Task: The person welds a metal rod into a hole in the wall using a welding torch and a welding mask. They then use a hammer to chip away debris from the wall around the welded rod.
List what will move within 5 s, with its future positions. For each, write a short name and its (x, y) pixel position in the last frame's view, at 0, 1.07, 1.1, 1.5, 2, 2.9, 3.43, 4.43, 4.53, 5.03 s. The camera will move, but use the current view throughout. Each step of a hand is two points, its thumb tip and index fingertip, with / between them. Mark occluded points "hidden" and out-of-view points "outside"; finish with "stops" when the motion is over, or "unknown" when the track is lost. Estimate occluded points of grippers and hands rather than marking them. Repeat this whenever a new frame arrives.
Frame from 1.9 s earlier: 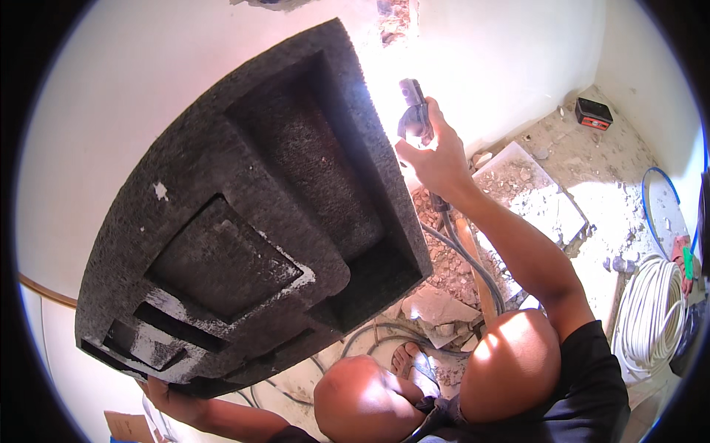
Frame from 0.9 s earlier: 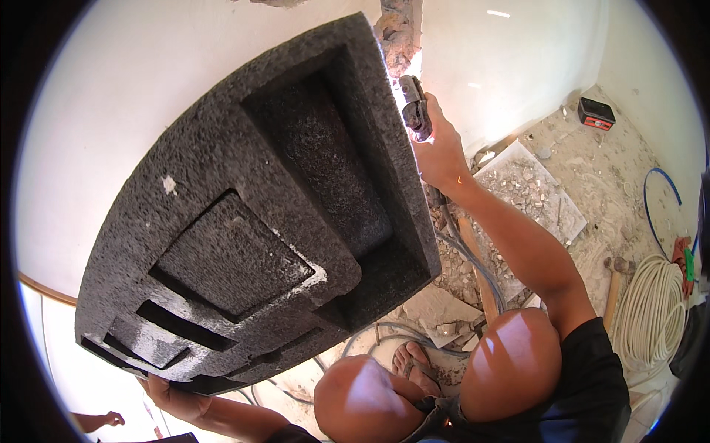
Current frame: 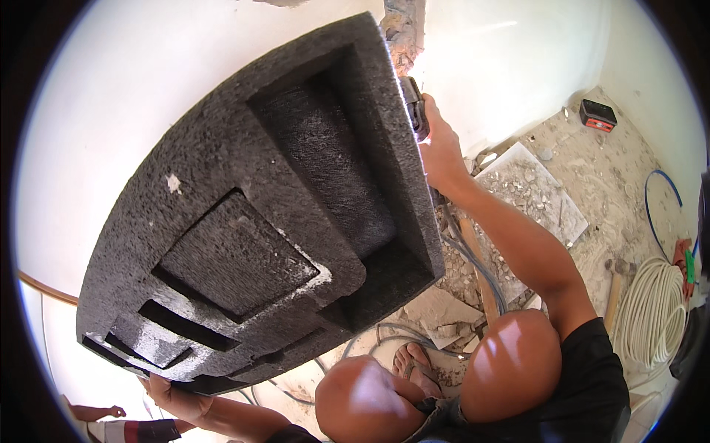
black molded foam tray: (264, 219) (228, 220) (219, 224) (188, 299) (275, 348) (300, 346) stops
black welding electrode holder: (419, 120) (482, 149) (504, 151) (567, 180) (554, 190) (561, 183) stops
chisel with orange hand guard: hidden (386, 160) (386, 160) (386, 160) (386, 160) (382, 152) (454, 181) (442, 221) (447, 220) (418, 233)
metal welding ground clamp: hidden (404, 210) (404, 210) (404, 210) (404, 210) (402, 208) (461, 236) (466, 223) (471, 218) (507, 200)
left hand: (154, 362)/(135, 338) (149, 360)/(138, 336) (148, 360)/(140, 337) (211, 361)/(210, 351) (291, 387)/(292, 385) (374, 165)/(378, 168) (441, 189)/(440, 190) (433, 221)/(431, 224) (436, 218)/(435, 221) (408, 231)/(406, 229)
right hand: (409, 133)/(415, 95) (467, 136)/(474, 111) (494, 132)/(496, 121) (581, 155)/(569, 166) (578, 180)/(565, 182) (388, 148)/(384, 149) (505, 172)/(480, 178) (487, 217)/(477, 199) (499, 215)/(484, 195) (539, 212)/(519, 181)

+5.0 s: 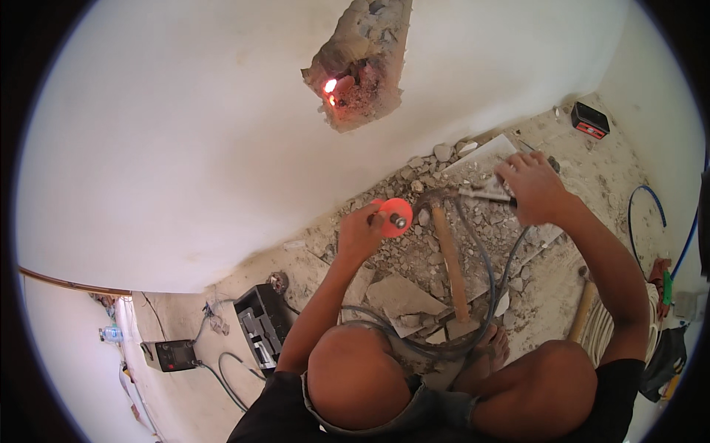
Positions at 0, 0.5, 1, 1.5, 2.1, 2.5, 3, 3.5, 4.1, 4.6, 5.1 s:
chisel with orange hand guard: (393, 217) (343, 284) (346, 244) (371, 159) (348, 147) (355, 140) (350, 133) (350, 137) (356, 138) (389, 187) (236, 331)
metal welding ground clamp: (490, 194) (521, 185) stops
claw hammer with wooden handle: (448, 253) (448, 253) (448, 253) (451, 231) (491, 235) (403, 215) (413, 186) (399, 273) (422, 259) (509, 231) (455, 220)
left hand: (383, 214)/(381, 211) (327, 270)/(342, 270) (335, 229)/(347, 229) (369, 136)/(380, 141) (333, 129)/(353, 123) (342, 125)/(356, 117) (337, 117)/(352, 109) (334, 122)/(350, 113) (339, 122)/(353, 114) (395, 165)/(402, 167) (244, 332)/(244, 325)
right hand: (522, 211)/(505, 176) (575, 216)/(580, 218) (540, 289)/(541, 289) (457, 264)/(465, 229) (489, 264)/(500, 231) (403, 244)/(429, 205) (410, 210)/(441, 186) (406, 289)/(426, 247) (422, 274)/(445, 239) (511, 253)/(513, 250) (473, 232)/(473, 206)

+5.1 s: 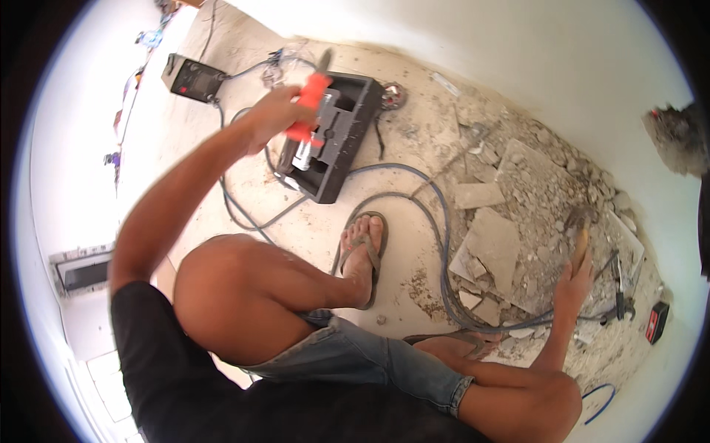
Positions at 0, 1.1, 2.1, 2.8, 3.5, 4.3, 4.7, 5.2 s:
chisel with orange hand guard: (309, 107) (297, 65) (608, 227) (638, 171) (643, 139) (639, 127) stops
claw hammer with wooden handle: (579, 246) (574, 280) stops
small sledgehammer with wooden handle: (557, 404) (557, 404) (537, 389) (562, 440) (622, 337) (609, 354) (585, 306) (611, 271)
left hand: (317, 115)/(319, 106) (316, 58)/(320, 42) (641, 205)/(625, 221) (657, 159)/(650, 165) (653, 129)/(652, 135) (650, 116)/(650, 124) (649, 115)/(649, 123) (656, 119)/(651, 122)
right hand: (572, 265)/(591, 252) (505, 387)/(511, 387) (520, 381)/(528, 388) (559, 426)/(553, 426) (608, 303)/(586, 280) (571, 336)/(577, 286) (559, 277)/(564, 236) (588, 251)/(573, 215)

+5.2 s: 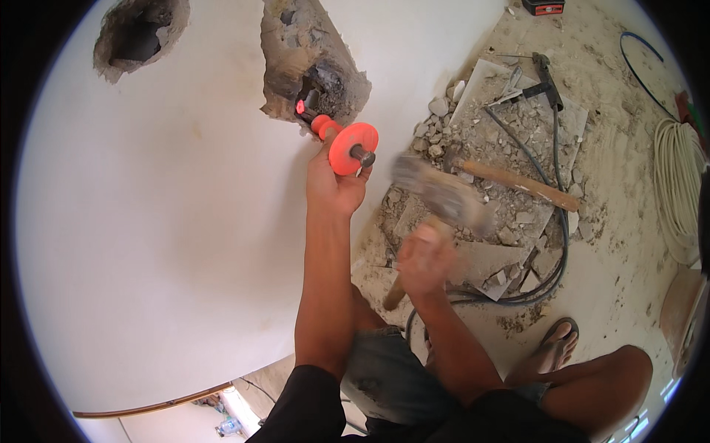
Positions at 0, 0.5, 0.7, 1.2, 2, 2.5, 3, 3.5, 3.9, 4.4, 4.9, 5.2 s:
chisel with orange hand guard: (345, 143) (347, 150) (347, 149) (357, 140) (354, 148) (362, 136) (349, 141) (326, 141) (356, 156) (392, 164) (428, 315) outside
small sledgehammer with wooden handle: (432, 230) (435, 226) (423, 206) (609, 234) (600, 235) (595, 225) (585, 224) (582, 227) (582, 221) (582, 226) (676, 153) hidden
left hand: (326, 131)/(336, 127) (327, 133)/(337, 129) (343, 128)/(355, 130) (356, 129)/(360, 130) (363, 136)/(363, 144) (363, 111)/(370, 109) (347, 130)/(357, 130) (315, 137)/(328, 125) (356, 139)/(373, 134) (408, 170)/(429, 172) (459, 334)/(455, 311) outside
right hand: (435, 232)/(418, 232) (415, 228)/(416, 224) (419, 212)/(420, 212) (612, 206)/(609, 224) (589, 212)/(602, 226) (585, 198)/(602, 208) (573, 199)/(591, 202) (572, 202)/(587, 209) (570, 194)/(587, 199) (572, 191)/(588, 197) (654, 142)/(662, 148) unknown

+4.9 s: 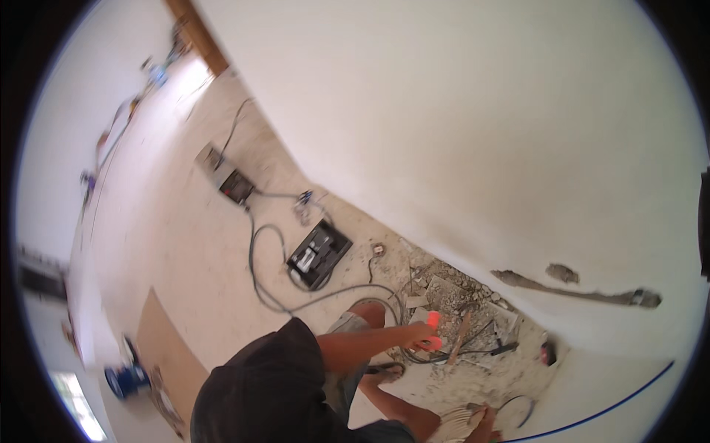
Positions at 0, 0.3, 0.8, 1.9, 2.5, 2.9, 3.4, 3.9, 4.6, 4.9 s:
chisel with orange hand guard: (433, 330) (220, 318) (197, 427) (157, 102) (307, 9) (431, 4) (561, 65) (617, 144) (599, 207) (538, 226)
small sledgehammer with wooden handle: (479, 419) (491, 434) hidden (295, 93) hidden hidden hidden hidden (573, 168) (543, 191)
left hand: (432, 345)/(436, 339) (234, 324)/(231, 321) (193, 423)/(198, 421) (151, 102)/(158, 102) (299, 12)/(316, 9) (438, 3)/(438, 9) (567, 71)/(564, 71) (617, 150)/(617, 151) (598, 207)/(589, 211) (539, 227)/(530, 230)
right hand: (483, 407)/(481, 410) (484, 432)/(483, 439) (371, 376)/(377, 384) (286, 99)/(295, 103) (333, 117)/(340, 127) (386, 119)/(378, 126) (409, 120)/(401, 117) (518, 166)/(508, 174) (568, 183)/(561, 181) (538, 196)/(538, 196)

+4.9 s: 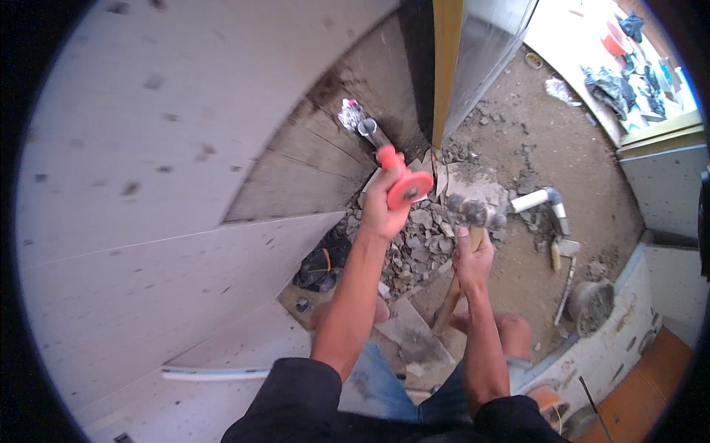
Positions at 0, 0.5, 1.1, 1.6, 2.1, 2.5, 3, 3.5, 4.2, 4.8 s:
chisel with orange hand guard: (399, 177) (392, 124) (387, 127) (383, 127) (386, 124) (387, 123) (390, 120) (391, 120) (397, 122) (408, 138)
small sledgehammer with wooden handle: (468, 249) (449, 202) (420, 189) (422, 187) (437, 209) (445, 199) (460, 210) (465, 219) (424, 179) (461, 206)
left hand: (395, 169)/(396, 157) (378, 122)/(379, 115) (371, 119)/(379, 114) (369, 118)/(374, 113) (367, 117)/(372, 112) (368, 115)/(374, 110) (369, 113)/(374, 109) (371, 112)/(377, 109) (383, 112)/(389, 113) (406, 126)/(405, 127)
right hand: (461, 228)/(462, 238) (455, 193)/(447, 193) (428, 187)/(418, 188) (418, 180)/(419, 177) (424, 202)/(433, 198) (437, 186)/(447, 179) (452, 196)/(456, 193) (494, 231)/(475, 218) (440, 181)/(428, 180) (483, 184)/(471, 195)

